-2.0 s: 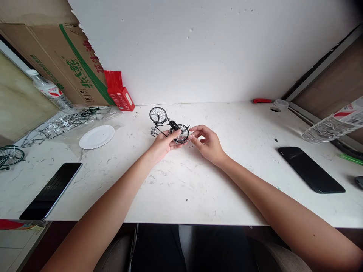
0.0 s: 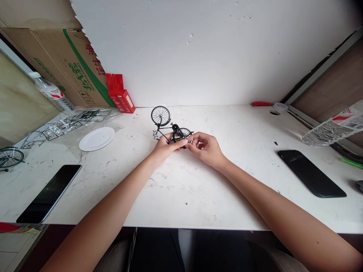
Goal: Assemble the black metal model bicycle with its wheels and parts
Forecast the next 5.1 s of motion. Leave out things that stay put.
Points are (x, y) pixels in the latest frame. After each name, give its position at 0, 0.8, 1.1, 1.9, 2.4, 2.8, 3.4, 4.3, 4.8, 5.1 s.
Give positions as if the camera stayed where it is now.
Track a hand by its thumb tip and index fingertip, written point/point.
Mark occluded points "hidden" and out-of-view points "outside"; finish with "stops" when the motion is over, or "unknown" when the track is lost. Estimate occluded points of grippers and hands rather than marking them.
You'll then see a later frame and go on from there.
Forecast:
left hand: (186, 140)/(185, 137) (187, 139)/(183, 138) (189, 142)/(185, 139) (190, 146)/(186, 142) (189, 148)/(187, 143) (189, 147)/(187, 143) (189, 147)/(187, 144) (190, 149)/(186, 146) stops
right hand: (185, 145)/(187, 142) (202, 163)/(205, 162) (203, 160)/(202, 161) (190, 144)/(190, 146) (190, 145)/(190, 147) (190, 145)/(190, 146) (190, 144)/(190, 145) (191, 148)/(190, 146) stops

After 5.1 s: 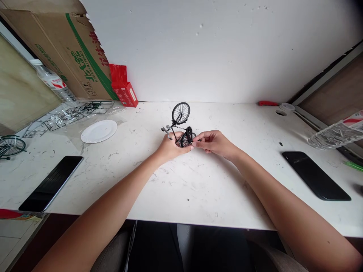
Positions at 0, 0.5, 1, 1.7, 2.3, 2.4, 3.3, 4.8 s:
left hand: (194, 148)/(191, 142) (195, 149)/(190, 142) (195, 148)/(191, 141) (192, 139)/(192, 133) (194, 140)/(192, 133) (193, 140)/(192, 134) (192, 142)/(192, 135) (197, 145)/(192, 137)
right hand: (194, 145)/(193, 143) (192, 144)/(194, 143) (192, 144)/(194, 143) (196, 137)/(194, 136) (195, 139)/(194, 136) (194, 139)/(193, 137) (193, 142)/(193, 139) (195, 138)/(193, 138)

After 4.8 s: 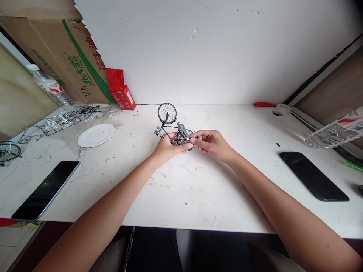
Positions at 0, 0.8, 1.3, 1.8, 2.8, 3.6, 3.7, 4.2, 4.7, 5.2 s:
small thin black screwdriver: hidden hidden hidden hidden (204, 138) (189, 136) stops
left hand: (194, 147)/(189, 139) (193, 147)/(189, 142) (193, 144)/(189, 140) (192, 142)/(188, 139) (189, 143)/(185, 140) (180, 137)/(178, 137) stops
right hand: (192, 140)/(190, 140) (190, 140)/(191, 142) (190, 140)/(190, 141) (189, 139)/(190, 141) (210, 139)/(210, 141) (191, 135)/(190, 139) stops

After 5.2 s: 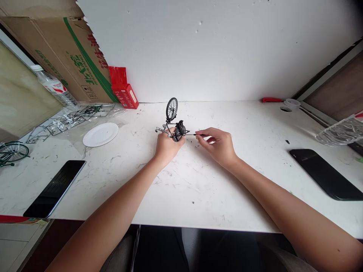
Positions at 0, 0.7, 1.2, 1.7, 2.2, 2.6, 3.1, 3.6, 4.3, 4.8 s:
black metal model bicycle: (174, 124) (176, 125) (177, 125) (178, 125) (182, 126) (179, 125) (176, 123) (174, 123) (178, 123) (177, 121)
right hand: (198, 136)/(195, 135) (196, 137)/(196, 145) (195, 138)/(196, 140) (196, 138)/(199, 142) (195, 135)/(194, 145) (195, 140)/(200, 137) (195, 136)/(196, 137) (196, 135)/(193, 137) (197, 133)/(197, 141) (197, 136)/(200, 138)

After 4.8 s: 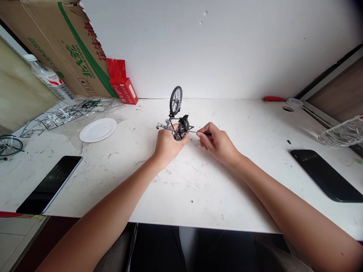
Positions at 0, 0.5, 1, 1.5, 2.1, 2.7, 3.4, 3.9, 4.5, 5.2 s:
left hand: (189, 134)/(185, 136) (190, 134)/(187, 136) (189, 131)/(187, 133) (187, 136)/(187, 138) (187, 133)/(187, 131) (186, 134)/(186, 135) (188, 133)/(188, 132) (188, 134)/(189, 130) (188, 135)/(189, 129) (189, 132)/(188, 125)
right hand: (198, 134)/(201, 136) (199, 130)/(203, 138) (198, 134)/(192, 137) (196, 131)/(194, 147) (196, 136)/(192, 139) (194, 133)/(191, 145) (196, 136)/(193, 142) (195, 134)/(192, 145) (195, 131)/(195, 144) (196, 135)/(192, 141)

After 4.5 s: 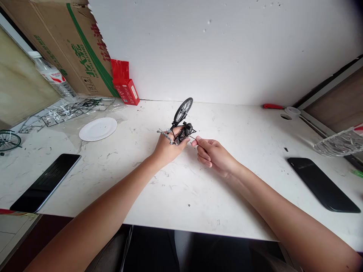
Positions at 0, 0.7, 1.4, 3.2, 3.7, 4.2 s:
black metal model bicycle: (180, 126) (180, 123) (181, 125) (192, 118) (186, 125) (188, 131)
left hand: (188, 138)/(189, 133) (189, 135)/(189, 128) (188, 138)/(189, 131) (189, 130)/(186, 143) (175, 116)/(170, 118) (187, 130)/(183, 129)
right hand: (195, 134)/(194, 148) (195, 138)/(192, 144) (195, 134)/(195, 148) (212, 124)/(203, 130) (207, 126)/(201, 133) (208, 127)/(204, 134)

